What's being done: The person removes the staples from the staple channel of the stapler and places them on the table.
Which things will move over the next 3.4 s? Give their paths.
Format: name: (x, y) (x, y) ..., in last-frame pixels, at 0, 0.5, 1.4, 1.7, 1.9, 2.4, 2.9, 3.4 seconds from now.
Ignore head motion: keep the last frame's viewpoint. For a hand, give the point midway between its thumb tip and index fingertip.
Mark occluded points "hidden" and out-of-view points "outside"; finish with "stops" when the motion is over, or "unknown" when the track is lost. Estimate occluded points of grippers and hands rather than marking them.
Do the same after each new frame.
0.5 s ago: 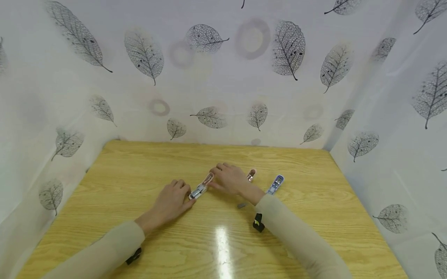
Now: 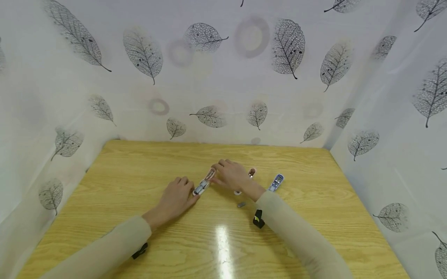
small strip of silver staples: (200, 188) (200, 188) (200, 188) (200, 188) (199, 188) (199, 188) (199, 188) (209, 186)
right hand: (211, 175) (215, 173) (204, 184) (200, 187) (200, 188) (199, 189) (200, 189) (209, 187)

